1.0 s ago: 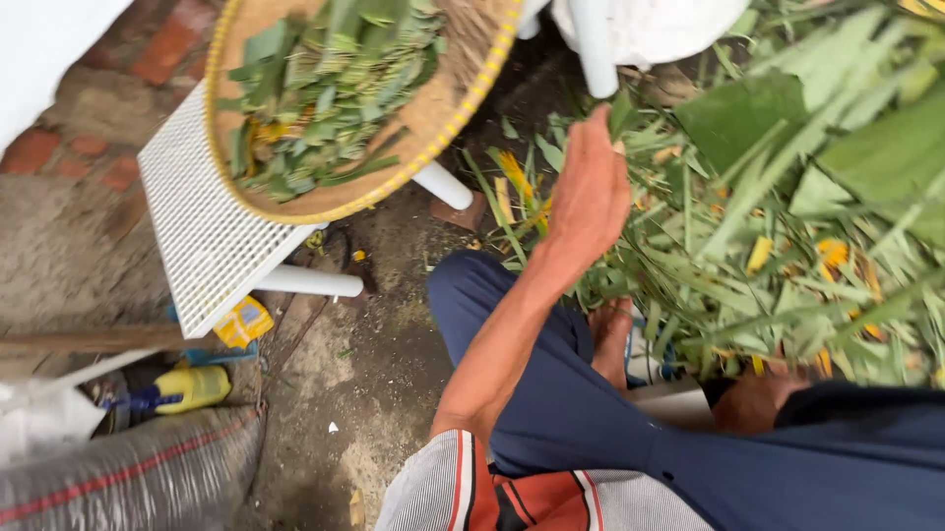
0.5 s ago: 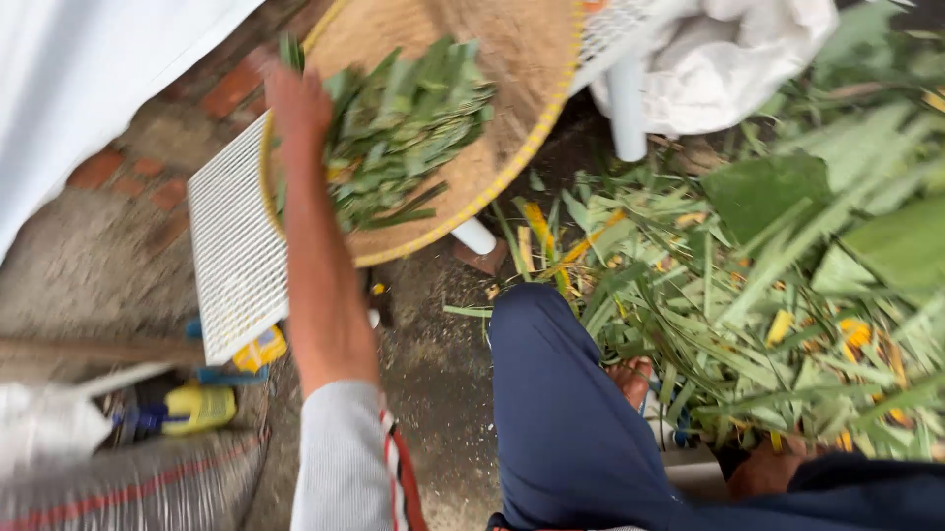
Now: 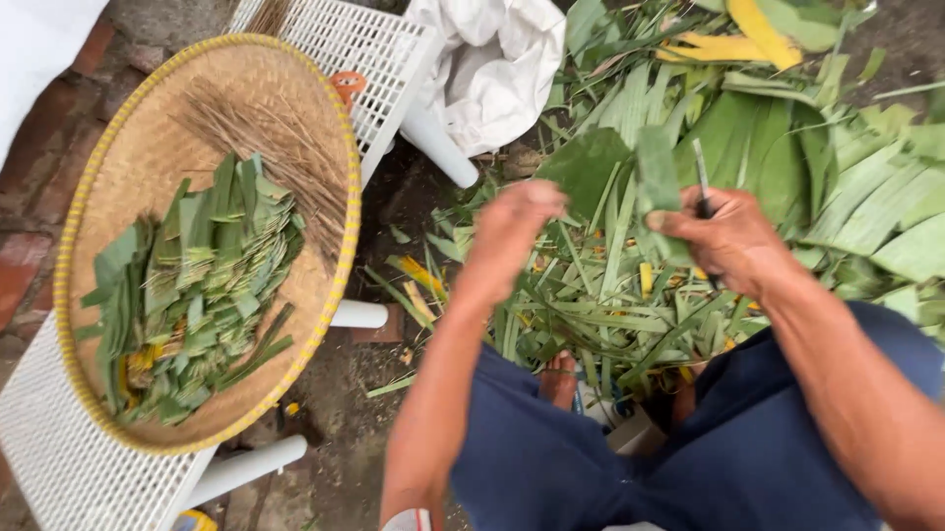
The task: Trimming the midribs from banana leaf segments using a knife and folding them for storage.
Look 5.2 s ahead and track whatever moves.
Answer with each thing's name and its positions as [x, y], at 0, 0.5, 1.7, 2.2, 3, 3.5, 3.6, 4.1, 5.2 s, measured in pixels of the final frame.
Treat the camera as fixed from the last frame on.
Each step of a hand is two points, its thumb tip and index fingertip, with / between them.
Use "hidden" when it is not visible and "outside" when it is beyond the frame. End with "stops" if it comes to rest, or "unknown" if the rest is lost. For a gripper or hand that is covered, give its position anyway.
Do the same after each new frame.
small knife with dark handle: [704, 204] [717, 198] [753, 186] [793, 192] [748, 209] [778, 216] [778, 218] [784, 215] [789, 212]
bunch of pale green banana leaf strips: [660, 189] [648, 186] [672, 156] [688, 187] [680, 180] [702, 185] stops
left hand: [536, 208]/[540, 189] [648, 179]/[651, 176] [655, 183]/[646, 175] [621, 213]/[626, 164] [670, 209]/[672, 185] [676, 209]/[677, 183] [681, 206]/[678, 191] [664, 198]/[661, 186] [658, 184]/[656, 179]
right hand: [658, 224]/[671, 221] [674, 194]/[671, 194] [696, 198]/[699, 201] [743, 203]/[746, 194] [699, 218]/[710, 230] [729, 215]/[737, 242] [731, 217]/[739, 245] [724, 224]/[748, 246] [726, 221]/[759, 241]

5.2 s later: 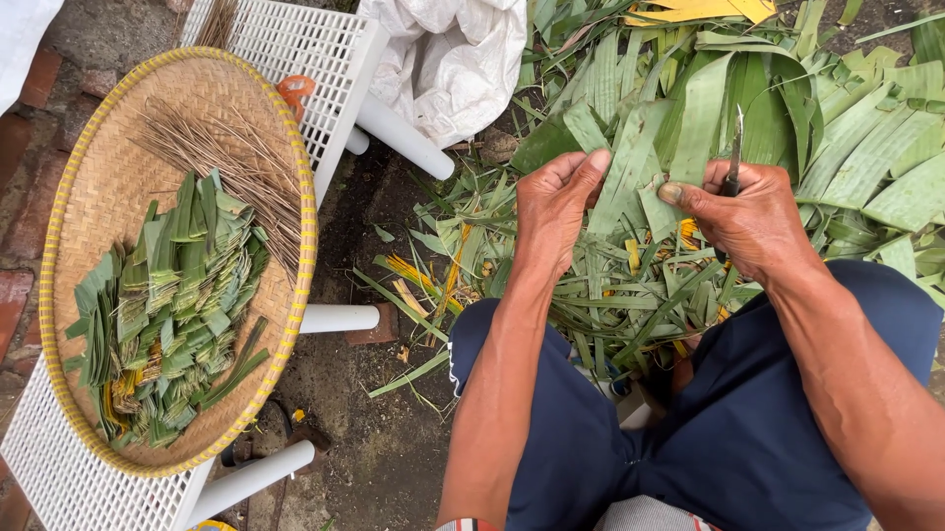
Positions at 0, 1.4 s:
small knife with dark handle: [732, 177] [673, 192]
right hand: [674, 192]/[707, 209] [633, 202]/[637, 222]

